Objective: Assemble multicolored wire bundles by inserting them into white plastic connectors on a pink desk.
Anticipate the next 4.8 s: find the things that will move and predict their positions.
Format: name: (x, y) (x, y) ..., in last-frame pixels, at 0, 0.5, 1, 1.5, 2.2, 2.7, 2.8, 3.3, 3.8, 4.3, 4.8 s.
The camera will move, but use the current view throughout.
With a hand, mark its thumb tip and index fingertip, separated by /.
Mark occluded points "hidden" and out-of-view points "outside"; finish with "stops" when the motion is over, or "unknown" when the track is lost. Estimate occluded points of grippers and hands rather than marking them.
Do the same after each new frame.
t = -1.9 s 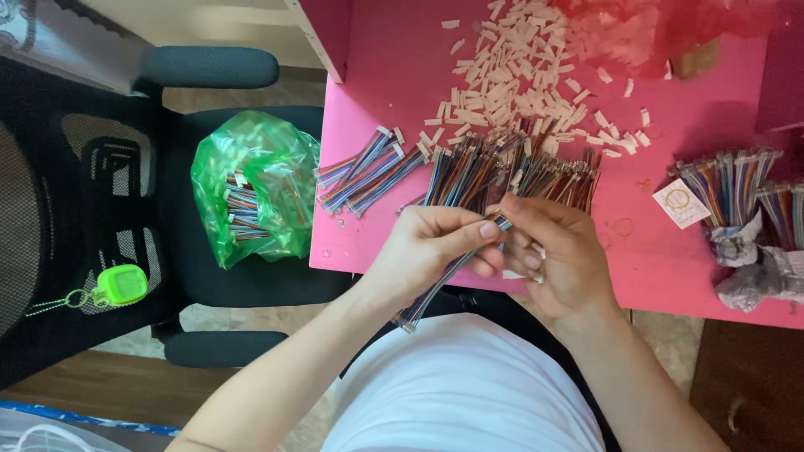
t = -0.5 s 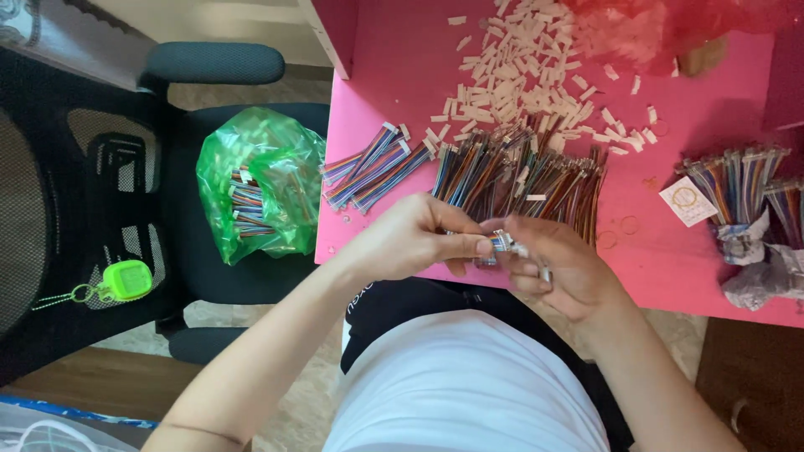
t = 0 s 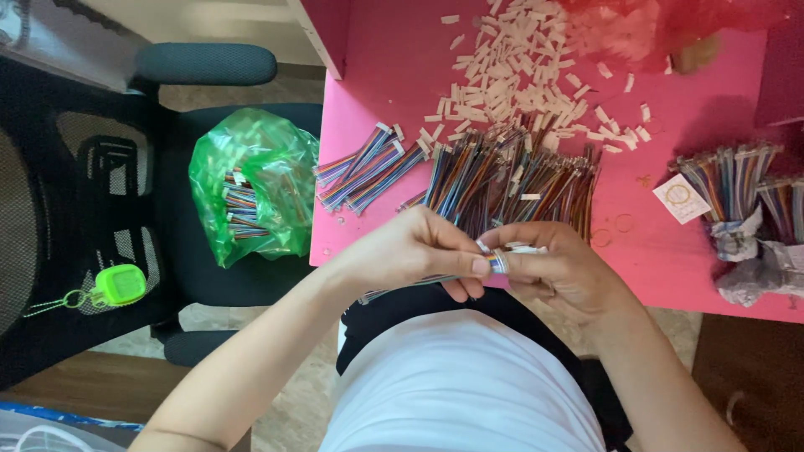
multicolored ribbon cable: (430, 279) (420, 282) (423, 282) (419, 281) (413, 282) (415, 281) (415, 281) (415, 280) (415, 278) (415, 277) (418, 258)
handful of white plastic connectors: (528, 250) (533, 248) (539, 252) (545, 256) (544, 254) (544, 253) (544, 253) (542, 253) (535, 254) (536, 258) (527, 253)
white plastic connector: (482, 246) (501, 260) (502, 260) (499, 265) (497, 261) (496, 261) (496, 262) (493, 258) (486, 253) (490, 257) (486, 247)
left hand: (482, 259)/(485, 274) (480, 269)/(481, 285) (481, 270)/(478, 283) (477, 271)/(473, 287) (473, 273)/(471, 287) (476, 271)/(474, 286) (476, 270)/(475, 285) (477, 269)/(471, 282) (473, 265)/(464, 278) (473, 263)/(472, 279) (474, 252)/(456, 267)

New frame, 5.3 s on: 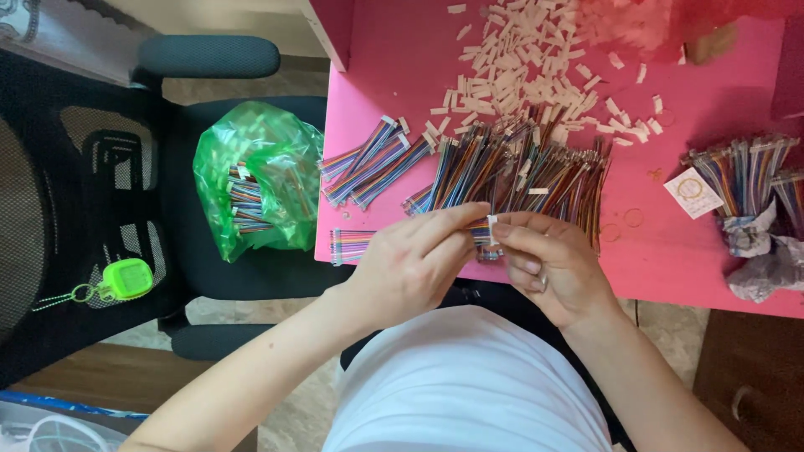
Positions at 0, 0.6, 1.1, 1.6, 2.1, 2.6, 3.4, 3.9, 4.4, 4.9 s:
multicolored ribbon cable: (408, 240) (355, 150) (345, 134) stops
multicolored ribbon cable: hidden hidden hidden (476, 177) (460, 187) (467, 269) (457, 268) (458, 269) (436, 256) (439, 279)
handful of white plastic connectors: (540, 274) (565, 237) (502, 262) (508, 263) (516, 264) (537, 264) (546, 244) (544, 247) (543, 250) (534, 245)
white plastic connector: (492, 229) (408, 126) (391, 124) stops
left hand: (467, 255)/(468, 244) (405, 152)/(402, 135) (420, 218)/(416, 216) (468, 245)/(484, 236) (467, 200)/(481, 212) (504, 240)/(509, 244) (492, 232)/(502, 236) (491, 223)/(505, 235) (470, 216)/(489, 218) (487, 252)/(498, 260)
right hand: (509, 230)/(500, 227) (560, 190)/(534, 205) (474, 225)/(458, 230) (476, 250)/(474, 263) (475, 272)/(470, 276) (533, 187)/(503, 207) (532, 189)/(530, 238) (508, 200)/(492, 206) (528, 213)/(496, 181) (507, 243)/(483, 226)

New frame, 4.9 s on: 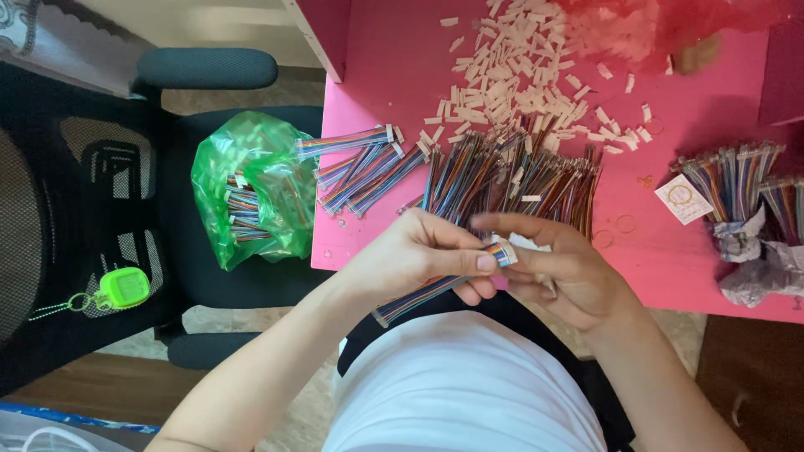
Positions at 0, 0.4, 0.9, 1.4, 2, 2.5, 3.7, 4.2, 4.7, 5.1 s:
multicolored ribbon cable: (438, 285) (413, 286) (416, 283) (413, 282) (413, 284) (413, 268) (369, 164) (368, 154) stops
multicolored ribbon cable: hidden hidden hidden hidden hidden hidden hidden (453, 201) (460, 194) (484, 180)
handful of white plastic connectors: (533, 251) (551, 285) (554, 285) (545, 262) (532, 250) (530, 261) (549, 254) (487, 263) (508, 265) (529, 267)
white plastic connector: hidden (495, 261) (497, 259) (491, 258) (482, 251) (479, 259) hidden (419, 131) stops
left hand: (487, 258)/(497, 266) (473, 272)/(472, 283) (471, 271)/(471, 284) (470, 270)/(466, 280) (474, 268)/(466, 278) (466, 267)/(452, 286) (427, 170)/(409, 154) (460, 242)/(452, 235) (467, 237)/(487, 234) (485, 252)/(504, 239)
right hand: (506, 249)/(482, 232) (512, 260)/(489, 253) (515, 260)/(491, 250) (508, 259)/(488, 248) (487, 255)/(479, 251) (484, 263)/(478, 258) (544, 207)/(518, 222) (465, 229)/(461, 253) (500, 250)/(484, 269) (489, 262)/(480, 276)

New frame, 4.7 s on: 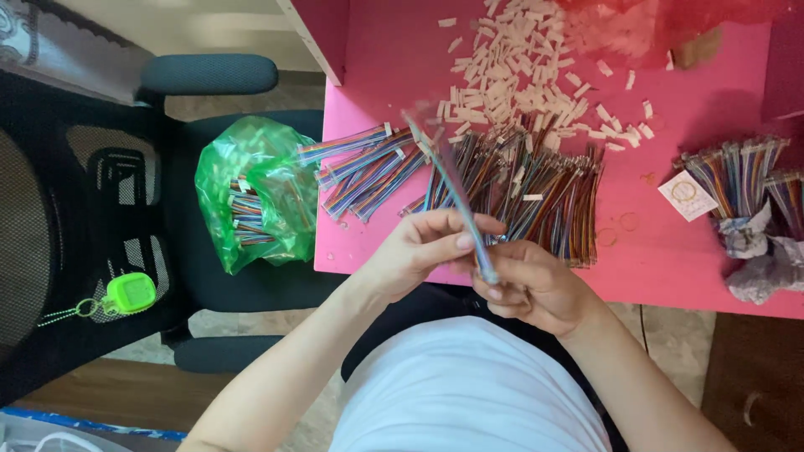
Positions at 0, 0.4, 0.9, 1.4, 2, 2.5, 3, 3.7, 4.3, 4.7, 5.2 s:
multicolored ribbon cable: (457, 197) (481, 182) (456, 208) (457, 276) (452, 273) (449, 269) (447, 272) (442, 289) (440, 264) (434, 282) (418, 287)
handful of white plastic connectors: (506, 267) (527, 269) (517, 288) (551, 259) (546, 262) (546, 256) (539, 258) (530, 258) (522, 258) (533, 268) (552, 284)
white plastic connector: hidden hidden hidden hidden hidden hidden hidden hidden hidden (478, 233) (499, 261)
left hand: (464, 240)/(484, 236) (483, 254)/(502, 241) (451, 157)/(473, 161) (496, 244)/(506, 247) (490, 244)/(498, 249) (490, 235)/(497, 240) (484, 238)/(493, 243) (484, 248)/(492, 251) (473, 223)/(489, 229) (471, 251)/(487, 254) (472, 274)/(473, 288)
right hand: (498, 252)/(482, 271) (487, 265)/(479, 278) (468, 291)/(477, 314) (520, 199)/(532, 239) (520, 201)/(531, 244) (526, 203)/(533, 240) (528, 205)/(528, 250) (494, 217)/(471, 224) (513, 203)/(476, 205) (500, 245)/(474, 229) (512, 258)/(495, 252)

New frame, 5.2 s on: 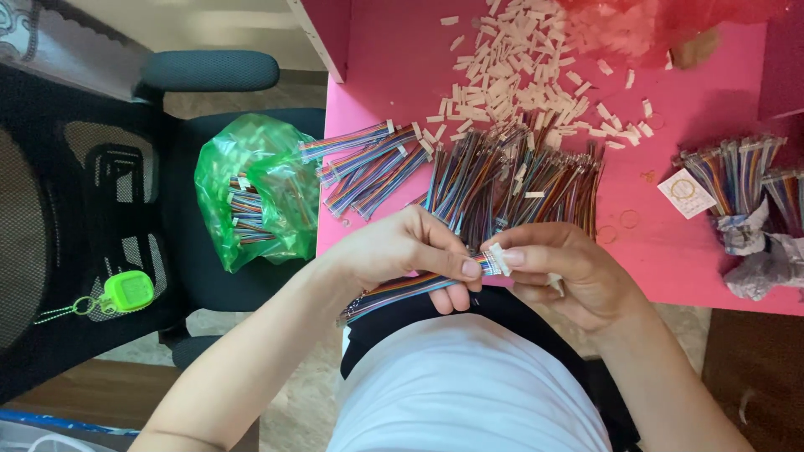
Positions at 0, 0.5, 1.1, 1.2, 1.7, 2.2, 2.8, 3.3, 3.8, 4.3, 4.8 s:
multicolored ribbon cable: (420, 284) (417, 284) (408, 280) (409, 281) (409, 281) (412, 278) (412, 262) (420, 240) (388, 125) stops
multicolored ribbon cable: hidden hidden hidden hidden hidden hidden hidden hidden hidden (447, 185) (461, 195)
handful of white plastic connectors: (554, 281) (554, 281) (544, 247) (547, 249) (540, 253) (533, 251) (533, 249) (541, 233) (566, 249) (495, 264) (502, 266)
white plastic connector: (500, 259) (497, 256) (490, 255) (489, 254) (488, 258) (481, 241) (483, 246) (492, 224) (395, 79) stops
left hand: (474, 270)/(476, 285) (476, 268)/(476, 281) (470, 269)/(465, 280) (471, 271)/(467, 282) (471, 271)/(466, 281) (471, 259)/(463, 273) (475, 255)/(459, 272) (465, 239)/(456, 249) (435, 242)/(407, 224) (423, 235)/(415, 235) (464, 249)/(478, 253)
right hand: (515, 255)/(497, 249) (515, 254)/(495, 247) (501, 254)/(490, 245) (503, 257)/(490, 245) (502, 260)/(491, 253) (488, 248)/(483, 243) (484, 248)/(478, 240) (502, 229)/(492, 225) (563, 195)/(540, 210) (468, 234)/(452, 243) (475, 255)/(483, 281)

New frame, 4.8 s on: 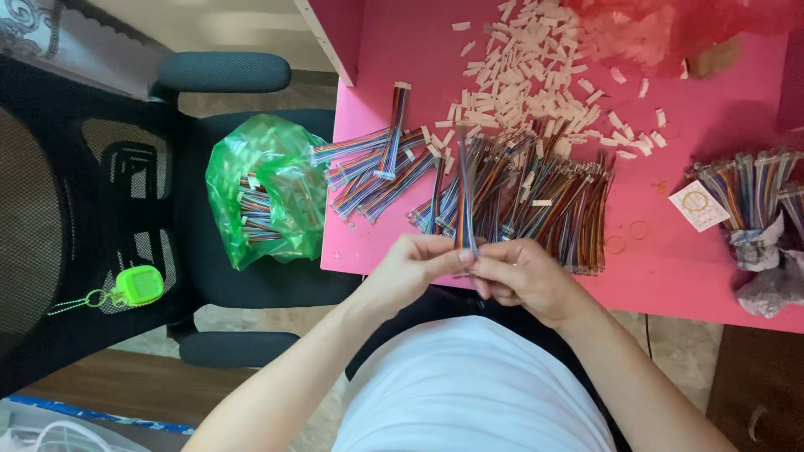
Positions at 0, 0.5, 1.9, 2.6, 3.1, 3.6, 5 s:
multicolored ribbon cable: (466, 201) (468, 204) (446, 267) (440, 299) (433, 299) (420, 298) (423, 292)
handful of white plastic connectors: (505, 273) (514, 276) hidden (529, 284) (534, 296) (544, 296) (555, 298)
white plastic connector: hidden hidden hidden (480, 254) (489, 267) (496, 275) (499, 274)
left hand: (467, 254)/(481, 259) (473, 227)/(484, 232) (479, 225)/(493, 230) (478, 275)/(492, 276) (479, 290)/(486, 298) (473, 287)/(474, 300) (482, 285)/(480, 295)
right hand: (478, 261)/(485, 287) (471, 278)/(468, 293) (508, 206)/(483, 209) (500, 245)/(483, 246) (504, 282)/(489, 270) (514, 278)/(495, 268) (518, 276)/(501, 267)

